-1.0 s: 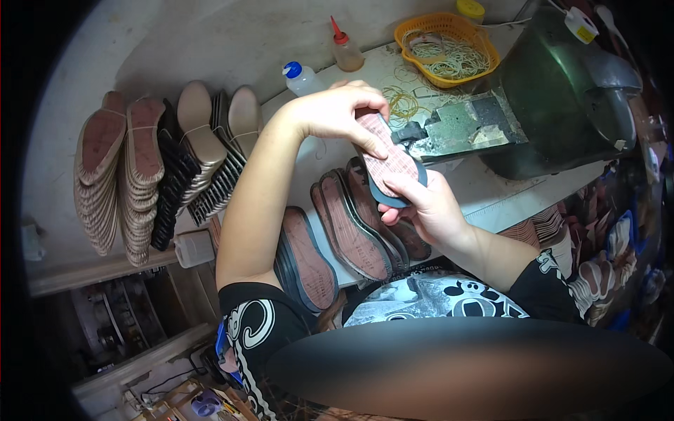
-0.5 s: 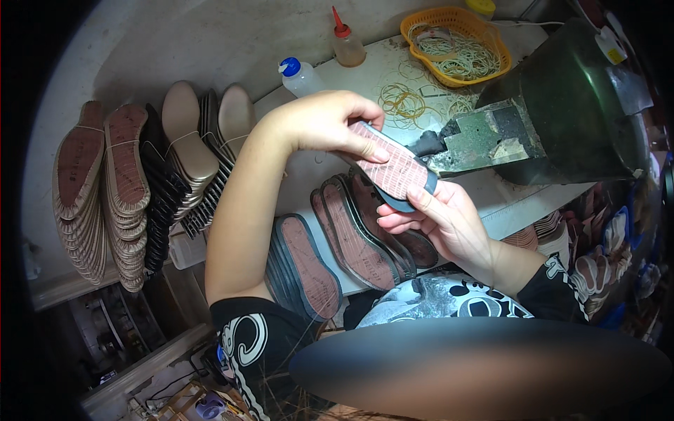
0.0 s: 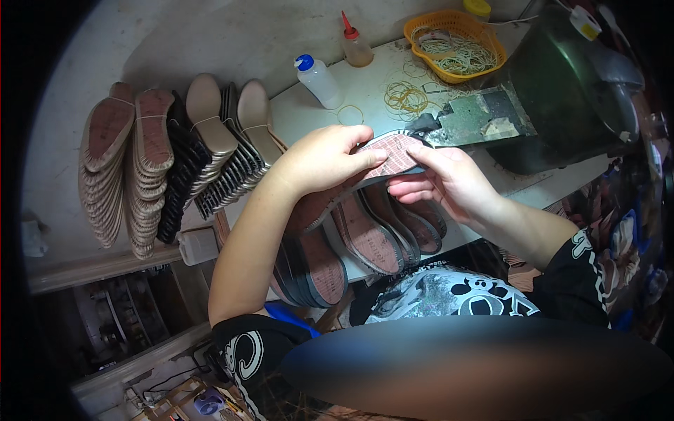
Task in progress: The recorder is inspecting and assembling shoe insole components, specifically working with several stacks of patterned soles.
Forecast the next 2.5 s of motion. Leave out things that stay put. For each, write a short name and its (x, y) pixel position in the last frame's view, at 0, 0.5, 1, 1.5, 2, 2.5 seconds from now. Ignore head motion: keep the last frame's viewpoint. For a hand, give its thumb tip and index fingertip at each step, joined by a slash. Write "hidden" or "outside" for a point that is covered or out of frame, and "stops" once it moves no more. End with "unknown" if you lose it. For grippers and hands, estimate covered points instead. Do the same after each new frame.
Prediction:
pink insole with folded dark edging: (360, 173) (423, 210) (420, 176) (368, 204) (361, 217) (362, 217)
pink insole with flat gray border: (321, 261) (321, 261) (321, 261) (321, 261) (317, 253) (316, 246)
left hand: (385, 159)/(365, 159) (405, 161)/(383, 191) (396, 124)/(367, 164) (321, 225)/(270, 213) (327, 263)/(299, 247) (341, 266)/(302, 247)
right hand: (416, 143)/(394, 160) (427, 178)/(420, 188) (454, 184)/(437, 190) (389, 227)/(384, 207) (397, 254)/(392, 232) (413, 257)/(409, 249)

